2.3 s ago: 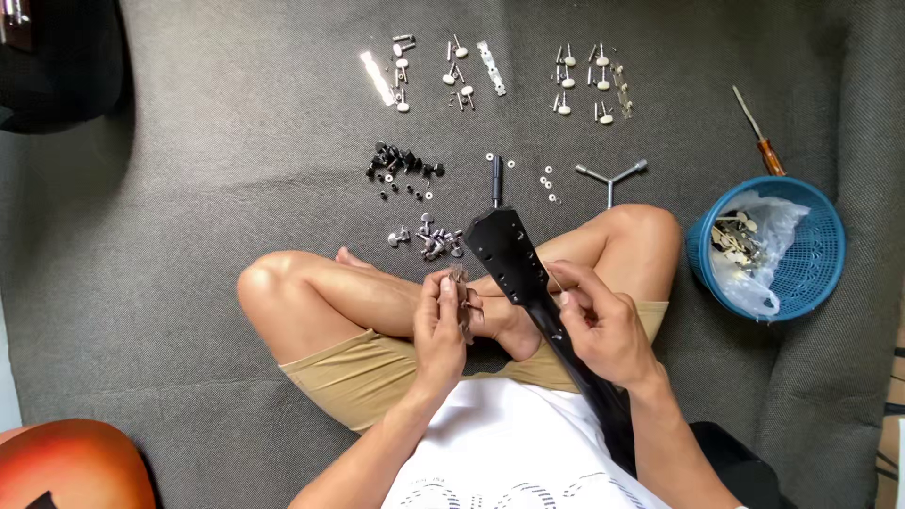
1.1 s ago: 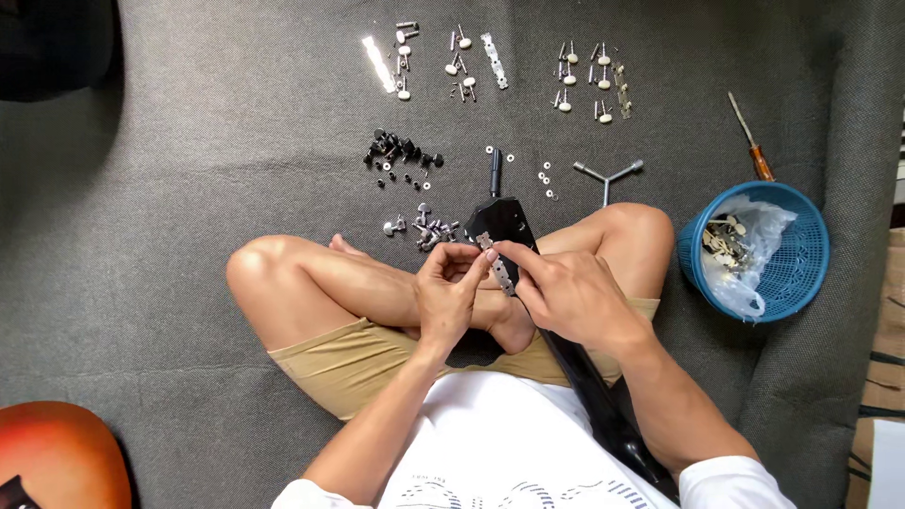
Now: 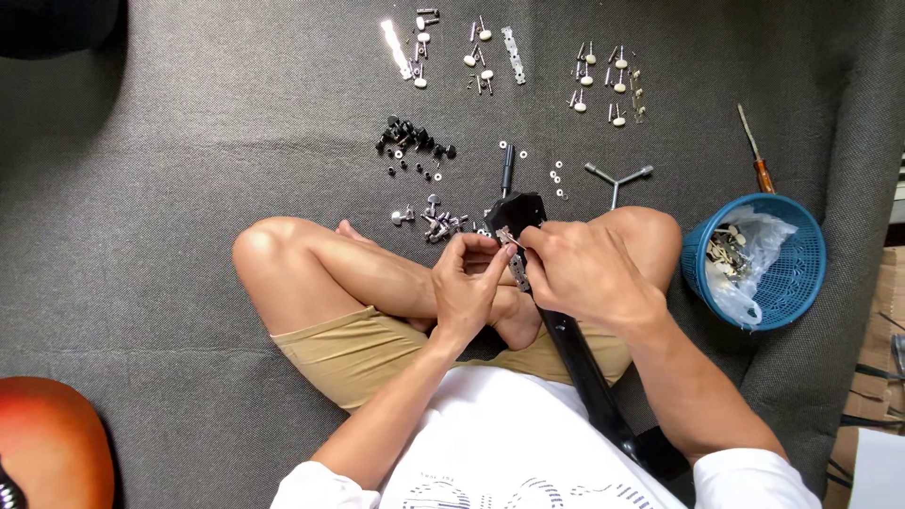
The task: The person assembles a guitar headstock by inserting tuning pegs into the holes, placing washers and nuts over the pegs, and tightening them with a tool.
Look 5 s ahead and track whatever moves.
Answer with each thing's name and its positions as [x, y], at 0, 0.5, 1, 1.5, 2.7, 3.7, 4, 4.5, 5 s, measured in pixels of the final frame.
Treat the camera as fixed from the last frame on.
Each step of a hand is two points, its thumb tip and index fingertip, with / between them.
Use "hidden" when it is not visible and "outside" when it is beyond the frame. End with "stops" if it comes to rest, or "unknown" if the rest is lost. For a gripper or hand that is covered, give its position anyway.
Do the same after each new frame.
silver tuner mounting plate: [515, 262] [504, 253] [515, 275] [513, 266] [511, 248] [507, 252] [507, 251] [532, 254] [541, 254]
small red-handled screwdriver: [520, 246] [521, 249] [521, 253] [522, 258] [521, 259] [516, 262] [514, 261] [538, 257] [550, 256]
left hand: [510, 248]/[492, 246] [507, 250]/[500, 230] [504, 239]/[509, 239] [510, 260]/[482, 224] [548, 253]/[537, 240] [542, 259]/[552, 228] [538, 264]/[552, 232] [570, 254]/[569, 245] [572, 261]/[573, 257]
right hand: [530, 254]/[530, 253] [529, 265]/[534, 255] [543, 273]/[539, 251] [545, 270]/[523, 269] [541, 283]/[537, 265] [544, 286]/[541, 274] [542, 268]/[550, 270] [576, 282]/[559, 265] [583, 275]/[571, 262]

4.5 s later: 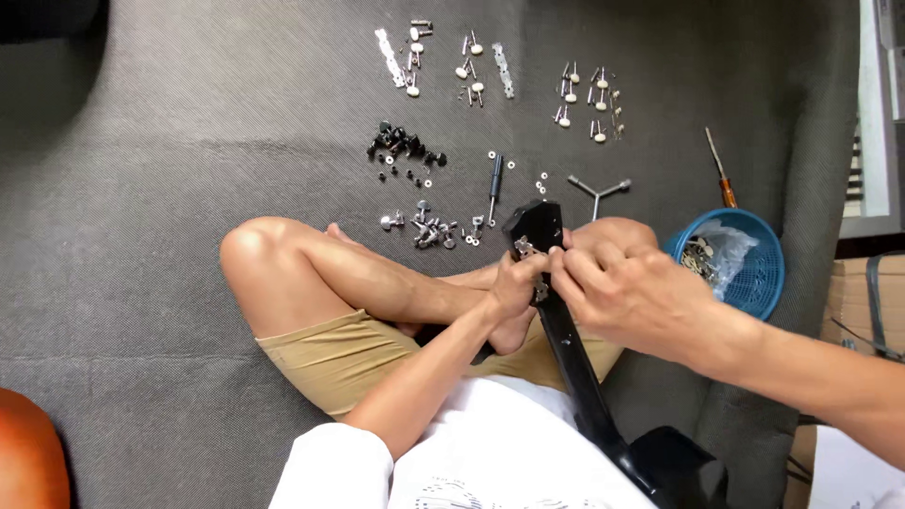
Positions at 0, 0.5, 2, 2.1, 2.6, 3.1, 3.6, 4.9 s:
small red-handled screwdriver: [544, 253] [557, 252] [563, 260] [555, 258] [571, 263] [577, 261] [572, 264] [573, 274]
left hand: [565, 255]/[564, 246] [568, 261]/[569, 258] [570, 268]/[573, 264] [561, 270]/[563, 267] [574, 275]/[580, 257] [567, 273]/[574, 253] [567, 277]/[577, 253] [566, 272]/[569, 259]
right hand: [581, 277]/[564, 261] [588, 270]/[578, 257] [596, 274]/[580, 272] [592, 273]/[576, 277] [598, 270]/[582, 259] [593, 271]/[577, 262] [599, 288]/[593, 269] [612, 298]/[605, 283]

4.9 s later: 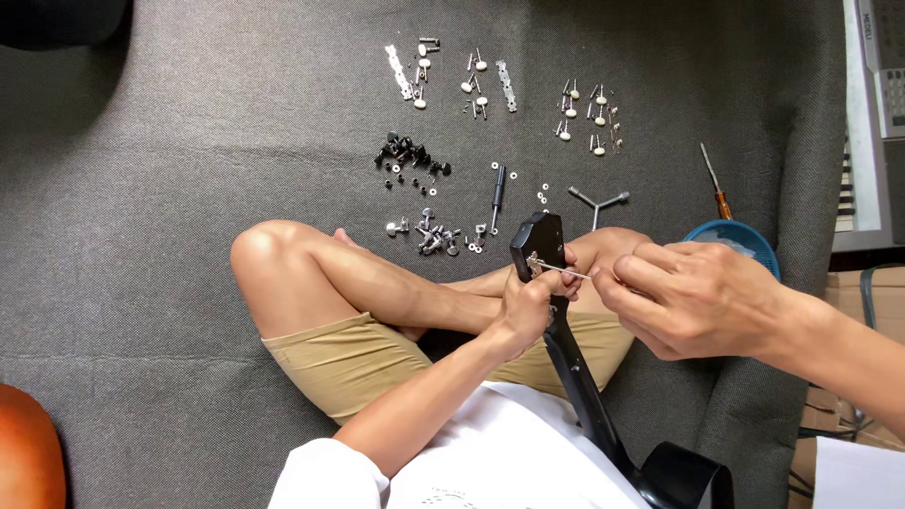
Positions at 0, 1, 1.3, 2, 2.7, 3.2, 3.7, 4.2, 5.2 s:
silver tuner mounting plate: [536, 269] [534, 271] [534, 270] [535, 265] [530, 267] [527, 274] [506, 253] [498, 252] [490, 253]
small red-handled screwdriver: [577, 274] [573, 277] [567, 270] [580, 269] [576, 273] [604, 236] [588, 258] [563, 290] [564, 289]
left hand: [569, 277]/[571, 264] [568, 278]/[569, 264] [565, 277]/[568, 262] [563, 273]/[566, 260] [561, 275]/[563, 261] [556, 275]/[566, 252] [535, 251]/[533, 228] [519, 260]/[510, 251] [497, 263]/[492, 249]
right hand: [615, 297]/[607, 283] [612, 296]/[599, 280] [609, 287]/[576, 262] [617, 291]/[603, 268] [625, 284]/[600, 267] [634, 253]/[627, 244] [582, 267]/[579, 263] [541, 296]/[539, 289] [541, 294]/[539, 289]

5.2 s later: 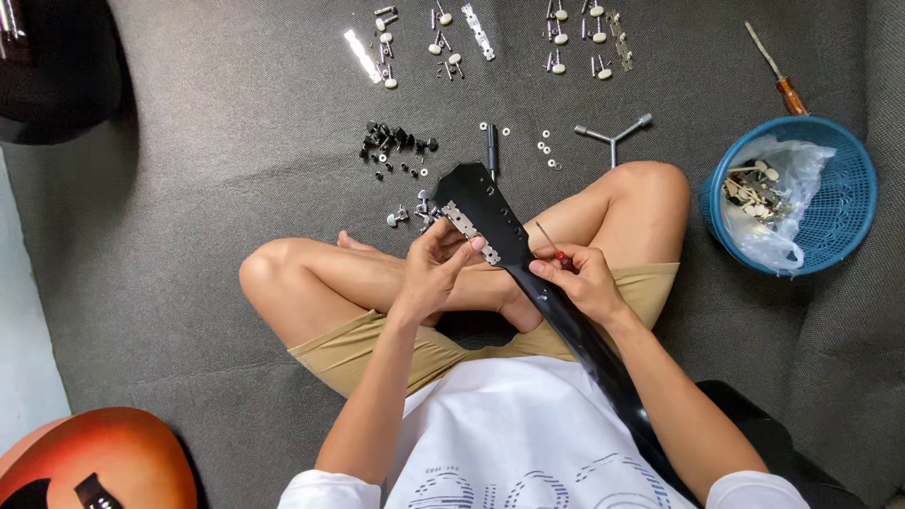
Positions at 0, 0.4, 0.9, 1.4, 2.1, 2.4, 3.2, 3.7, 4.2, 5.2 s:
black guitar: [577, 335] [575, 331] [562, 317] stops
small red-handled screwdriver: [560, 254] [560, 245] [561, 201] [561, 167] stops
left hand: [478, 243]/[473, 228] [464, 239]/[452, 217] [432, 216]/[435, 213] [432, 212]/[436, 209] [457, 221]/[457, 213] [459, 216]/[460, 214] [451, 220]/[455, 219] [452, 221]/[456, 220] stops
right hand: [532, 265]/[532, 260] [538, 254]/[535, 245] [542, 175]/[546, 171] [587, 70]/[593, 68] [484, 170]/[479, 163] [479, 209]/[477, 204] [499, 189]/[493, 190] stops

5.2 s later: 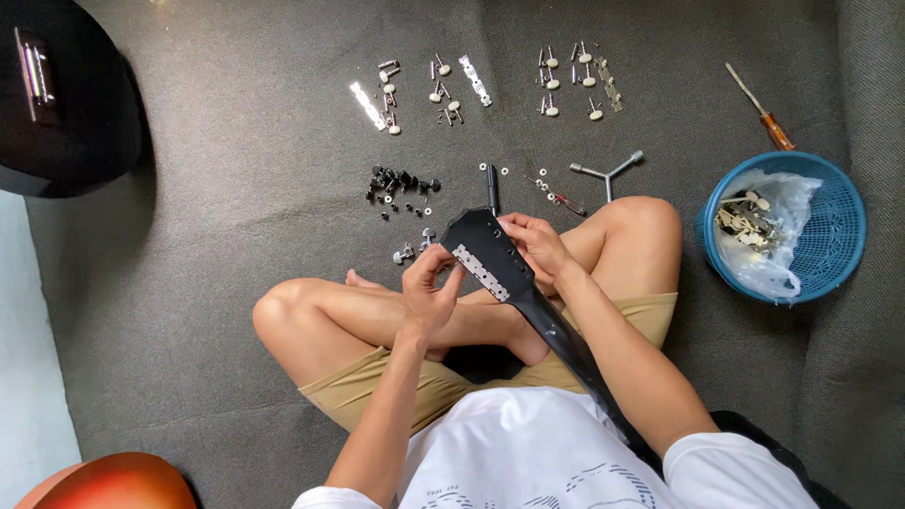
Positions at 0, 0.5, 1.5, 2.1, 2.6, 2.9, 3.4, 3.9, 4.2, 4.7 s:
black guitar: [567, 346] [569, 346] [562, 334] [560, 331] [558, 330] [555, 325] [528, 307] stops
tiny silver screw: hidden hidden hidden hidden hidden hidden hidden [503, 328] [491, 335] [491, 352]
left hand: [462, 262]/[461, 260] [463, 269]/[462, 267] [470, 276]/[471, 279] [470, 274]/[466, 280] [470, 276]/[465, 280] [469, 273]/[465, 277] [441, 278]/[451, 280] [501, 337]/[515, 329] [491, 344]/[500, 341] [488, 347]/[486, 345]
right hand: [501, 224]/[495, 221] [487, 243]/[485, 241] [553, 112]/[555, 108] [584, 103]/[584, 101] [564, 100]/[561, 95] [535, 112]/[533, 112] [537, 156]/[536, 159] [511, 328]/[507, 327] [500, 339]/[496, 335] [553, 214]/[554, 206]

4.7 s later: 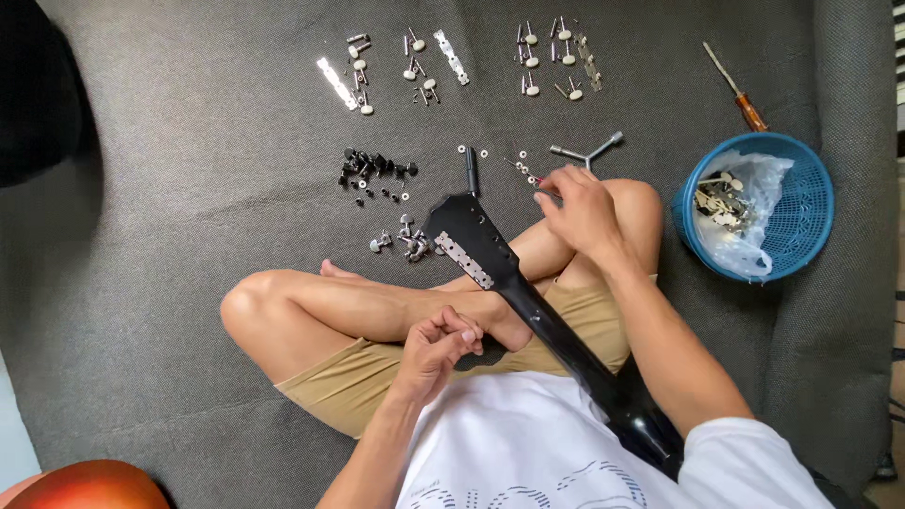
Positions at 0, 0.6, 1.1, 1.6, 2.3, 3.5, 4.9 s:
small red-handled screwdriver: [542, 184] [538, 173] [522, 315] [507, 320] [501, 317] [496, 337] [571, 301]
tiny silver screw: [477, 339] [461, 313] [467, 298] [455, 298] [451, 294] [451, 288] hidden
left hand: [474, 334]/[472, 332] [452, 311]/[456, 300] [452, 299]/[447, 278] [449, 302]/[440, 279] [444, 297]/[435, 278] [453, 300]/[459, 293] [484, 290]/[479, 279]
right hand: [536, 195]/[538, 187] [544, 186]/[549, 167] [560, 330]/[520, 319] [541, 337]/[502, 325] [530, 335]/[495, 318] [494, 344]/[480, 313] [572, 308]/[565, 284]

